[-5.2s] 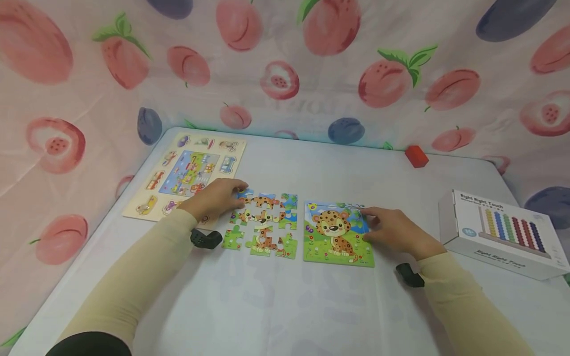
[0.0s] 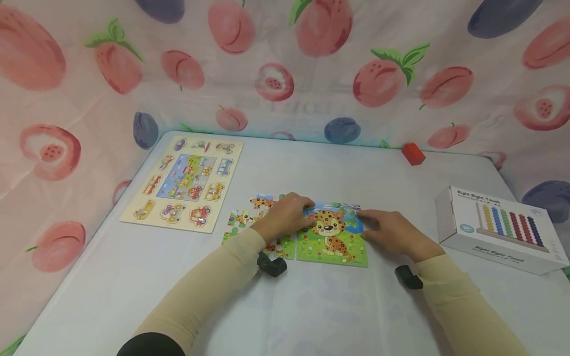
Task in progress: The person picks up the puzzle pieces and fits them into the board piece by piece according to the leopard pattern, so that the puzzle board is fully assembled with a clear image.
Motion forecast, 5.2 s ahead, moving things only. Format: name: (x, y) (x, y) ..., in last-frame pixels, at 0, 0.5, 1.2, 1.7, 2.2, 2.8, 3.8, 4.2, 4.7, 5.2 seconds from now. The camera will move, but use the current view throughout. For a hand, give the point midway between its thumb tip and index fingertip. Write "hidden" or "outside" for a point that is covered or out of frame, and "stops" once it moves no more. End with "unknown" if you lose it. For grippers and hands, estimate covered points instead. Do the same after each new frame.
left hand: (317, 213) (317, 213) (317, 213) (312, 210) (292, 206) (270, 201) (264, 201) stops

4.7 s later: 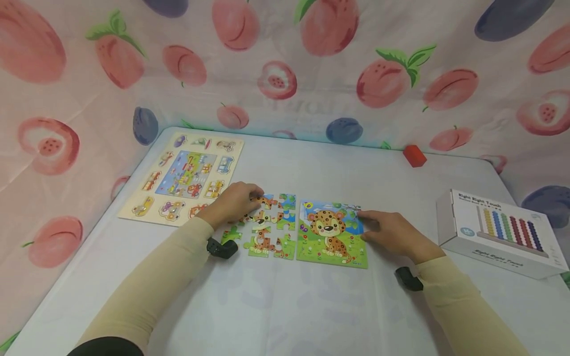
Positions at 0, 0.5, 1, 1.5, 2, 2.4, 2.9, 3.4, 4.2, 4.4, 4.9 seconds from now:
leopard forehead puzzle piece: (265, 202) (266, 201) (265, 201) (270, 203) (280, 206) (291, 206) (307, 209) (321, 211) (329, 213) stops
left hand: (264, 200) (264, 200) (263, 199) (268, 202) (280, 203) (291, 204) (307, 208) (320, 211) (326, 212) stops

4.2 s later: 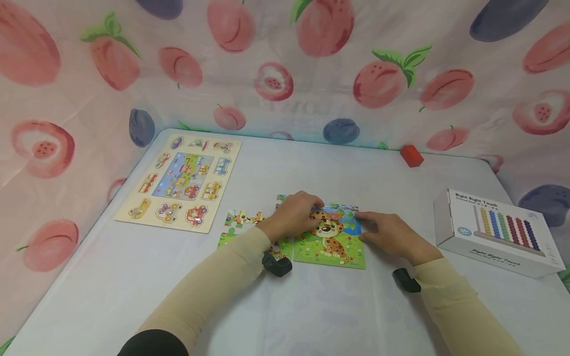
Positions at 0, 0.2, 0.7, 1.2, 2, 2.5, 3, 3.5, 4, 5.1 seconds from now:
left hand: (324, 213) (324, 212) (327, 212) (327, 212) (328, 214) (327, 212) (328, 213) (322, 211) (301, 204) (284, 200)

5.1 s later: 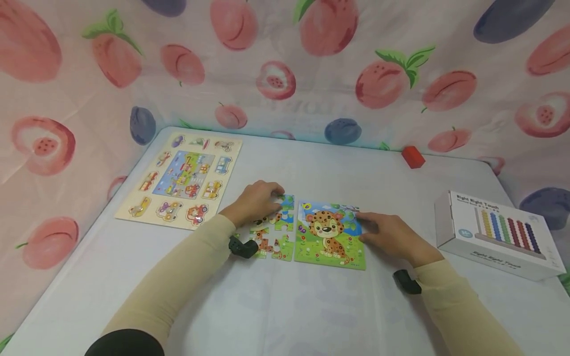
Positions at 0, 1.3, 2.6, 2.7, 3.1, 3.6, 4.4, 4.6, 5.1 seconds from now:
blue-green treetop corner puzzle piece: (287, 202) (287, 202) (288, 202) (288, 201) (287, 201) (294, 196) (331, 209) (339, 212) (349, 215)
left hand: (285, 200) (284, 200) (286, 201) (286, 201) (286, 201) (292, 196) (328, 206) (335, 209) (345, 213)

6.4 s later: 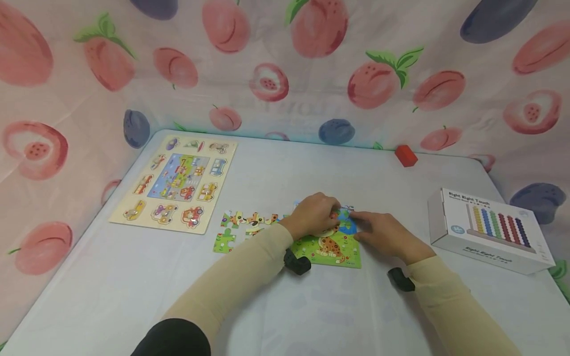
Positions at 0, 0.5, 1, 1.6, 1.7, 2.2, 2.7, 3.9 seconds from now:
left hand: (341, 213) (341, 213) (339, 214) (320, 210) (318, 210) (303, 211) (287, 216) (277, 221)

